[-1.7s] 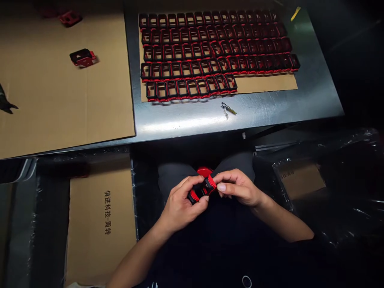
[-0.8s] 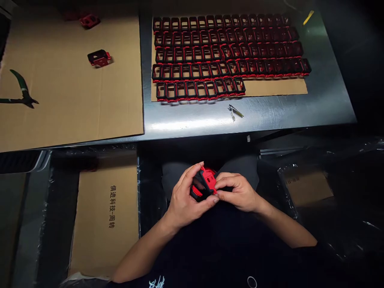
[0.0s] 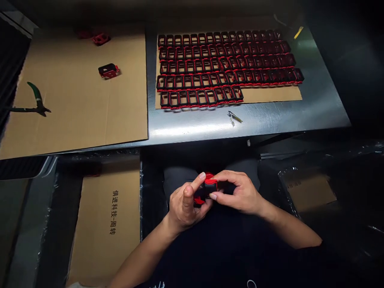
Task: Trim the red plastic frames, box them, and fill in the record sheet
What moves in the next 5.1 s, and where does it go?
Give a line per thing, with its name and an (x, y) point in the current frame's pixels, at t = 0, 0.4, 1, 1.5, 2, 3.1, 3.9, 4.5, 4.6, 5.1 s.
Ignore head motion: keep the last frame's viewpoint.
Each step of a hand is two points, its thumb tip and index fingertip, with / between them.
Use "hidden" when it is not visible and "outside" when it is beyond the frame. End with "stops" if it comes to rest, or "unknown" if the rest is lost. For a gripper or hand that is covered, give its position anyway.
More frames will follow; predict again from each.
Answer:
red and black plastic frame: (209, 186) (212, 193) (211, 185) (198, 186) (214, 195) (210, 195) (205, 191) (215, 193) (215, 193) (216, 185)
red and black plastic frame: (199, 200) (201, 202) (200, 193) (189, 196) (202, 202) (199, 203) (194, 201) (203, 201) (203, 200) (199, 196)
metal nail clipper: (235, 118) (235, 118) (235, 118) (234, 119) (227, 198) (223, 202) (242, 117) stops
left hand: (209, 194)/(190, 191) (221, 206)/(194, 179) (214, 196)/(197, 165) (206, 199)/(193, 169) (216, 208)/(212, 176) (215, 208)/(208, 177) (210, 204)/(199, 176) (213, 202)/(213, 178) (214, 202)/(213, 178) (213, 196)/(212, 179)
right hand: (211, 196)/(208, 184) (217, 190)/(207, 186) (214, 190)/(207, 182) (234, 125)/(239, 118) (228, 208)/(224, 207) (225, 213)/(217, 211) (221, 182)/(215, 178) (212, 193)/(212, 196) (218, 178)/(213, 194) (217, 193)/(217, 193)

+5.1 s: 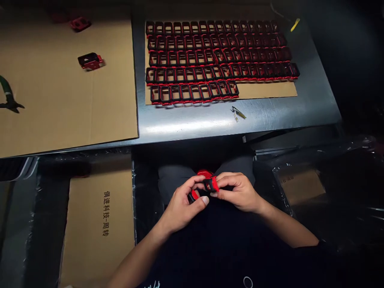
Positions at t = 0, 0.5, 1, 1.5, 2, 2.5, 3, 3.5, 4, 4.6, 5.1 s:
red and black plastic frame: (211, 185) (207, 187) (206, 186) (209, 185) (209, 187) (210, 194) (205, 187) (193, 190) (190, 190) (193, 199) (204, 184)
red and black plastic frame: (193, 196) (195, 197) (194, 195) (199, 195) (199, 199) (198, 203) (195, 197) (185, 199) (181, 201) (184, 216) (190, 195)
left hand: (208, 197)/(206, 179) (212, 200)/(202, 173) (208, 196)/(201, 174) (209, 194)/(201, 168) (207, 194)/(193, 181) (219, 208)/(192, 177) (207, 198)/(198, 168) (200, 201)/(190, 175) (200, 207)/(187, 175) (176, 205)/(208, 198) (205, 203)/(202, 173)
right hand: (212, 194)/(212, 193) (211, 190)/(205, 192) (215, 189)/(210, 187) (212, 198)/(211, 181) (210, 198)/(208, 184) (216, 193)/(205, 189) (207, 191)/(199, 180) (204, 193)/(196, 183) (202, 196)/(197, 188) (205, 189)/(203, 182) (211, 185)/(217, 191)

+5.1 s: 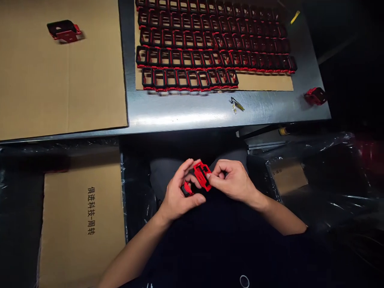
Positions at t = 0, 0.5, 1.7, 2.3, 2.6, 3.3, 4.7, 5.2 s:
red and black plastic frame: (202, 176) (198, 179) (195, 183) (70, 179) hidden hidden hidden hidden
red and black plastic frame: (188, 188) (188, 188) (185, 192) hidden hidden (106, 180) (208, 179) (205, 173)
left hand: (204, 195)/(200, 165) (211, 196)/(194, 164) (207, 197)/(187, 165) (82, 171)/(72, 177) (67, 163)/(60, 168) (92, 157)/(104, 160) (207, 192)/(208, 155) (202, 186)/(199, 157)
right hand: (209, 177)/(215, 183) (204, 171)/(212, 182) (202, 180)/(205, 185) (207, 174)/(210, 179) (205, 175)/(209, 179) (201, 177)/(202, 176) (220, 167)/(209, 180) (213, 187)/(210, 184)

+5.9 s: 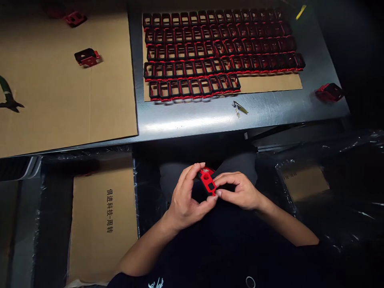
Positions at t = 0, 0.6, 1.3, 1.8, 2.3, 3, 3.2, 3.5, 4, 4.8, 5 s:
red and black plastic frame: (208, 182) (209, 180) (212, 190) (211, 184) (205, 183) (200, 186) (201, 186) (205, 194) (207, 195) (208, 198) (208, 198)
left hand: (213, 192)/(202, 162) (213, 190)/(192, 173) (219, 200)/(194, 184) (224, 200)/(195, 160) (203, 198)/(210, 174) (210, 194)/(192, 175) (211, 194)/(194, 174) (210, 194)/(202, 187) (211, 197)/(205, 190) (209, 197)/(208, 195) (210, 197)/(206, 193)
right hand: (215, 192)/(210, 190) (202, 194)/(204, 180) (216, 190)/(208, 179) (218, 186)/(207, 182) (211, 187)/(200, 186) (208, 190)/(202, 187) (207, 190)/(202, 188) (207, 190)/(204, 190) (211, 191)/(206, 195) (209, 193)/(209, 197) (209, 194)/(206, 197)

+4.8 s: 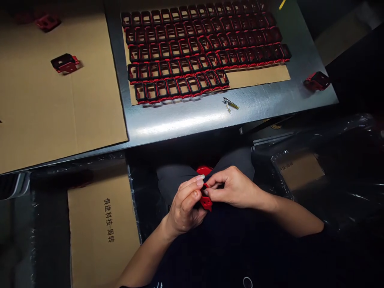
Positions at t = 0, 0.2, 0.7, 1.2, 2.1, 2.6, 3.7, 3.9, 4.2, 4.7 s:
red and black plastic frame: (205, 198) (205, 198) (198, 190) (198, 191) (195, 189) (208, 192) (210, 195) (209, 194) (199, 194) (188, 197)
metal nail clipper: (230, 104) (230, 104) (230, 104) (230, 104) (227, 133) (220, 197) (221, 200) (221, 200) (212, 187) (212, 109)
left hand: (206, 196)/(204, 195) (207, 197)/(201, 194) (209, 198)/(188, 180) (209, 200)/(190, 177) (199, 198)/(185, 172) (208, 202)/(203, 176) (214, 210)/(207, 178) (214, 210)/(205, 177) (207, 209)/(194, 180) (202, 212)/(176, 182)
right hand: (206, 193)/(206, 197) (206, 194)/(203, 197) (223, 165)/(221, 170) (209, 189)/(208, 191) (230, 136)/(230, 128) (223, 204)/(218, 206) (224, 210)/(218, 210) (224, 208)/(218, 208) (223, 193)/(217, 193) (211, 119)/(214, 113)

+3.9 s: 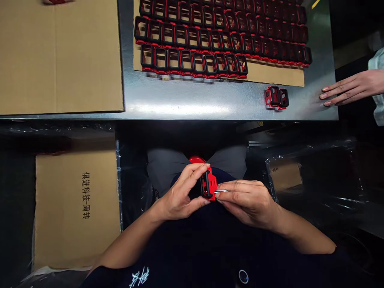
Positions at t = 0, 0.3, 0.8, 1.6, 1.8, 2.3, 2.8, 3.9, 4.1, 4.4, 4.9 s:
red and black plastic frame: (209, 184) (198, 182) (188, 184) (196, 187) (198, 184) (197, 173) (198, 170) hidden hidden hidden hidden
metal nail clipper: (221, 191) (215, 177) (226, 97) stops
pair of red and black plastic frames: (276, 98) (276, 98) (276, 98) (276, 98) (276, 98) (276, 98) (276, 98) (276, 98) (276, 98) (273, 97) (198, 175)
left hand: (210, 200)/(209, 166) (203, 198)/(196, 167) (199, 200)/(178, 165) (210, 212)/(188, 165) (210, 209)/(190, 165) (210, 195)/(193, 158) (194, 180)/(189, 167) (51, 143)/(43, 145) (67, 146)/(64, 147) (195, 152)/(192, 142) (196, 165)/(197, 156)
right hand: (222, 200)/(217, 199) (224, 184)/(219, 184) (224, 107)/(227, 101) (205, 213)/(200, 191) (206, 208)/(202, 187) (202, 188)/(199, 174) (203, 179)/(199, 167) (211, 164)/(208, 159) (270, 117)/(285, 105) (258, 99)/(280, 89) (197, 198)/(202, 149)

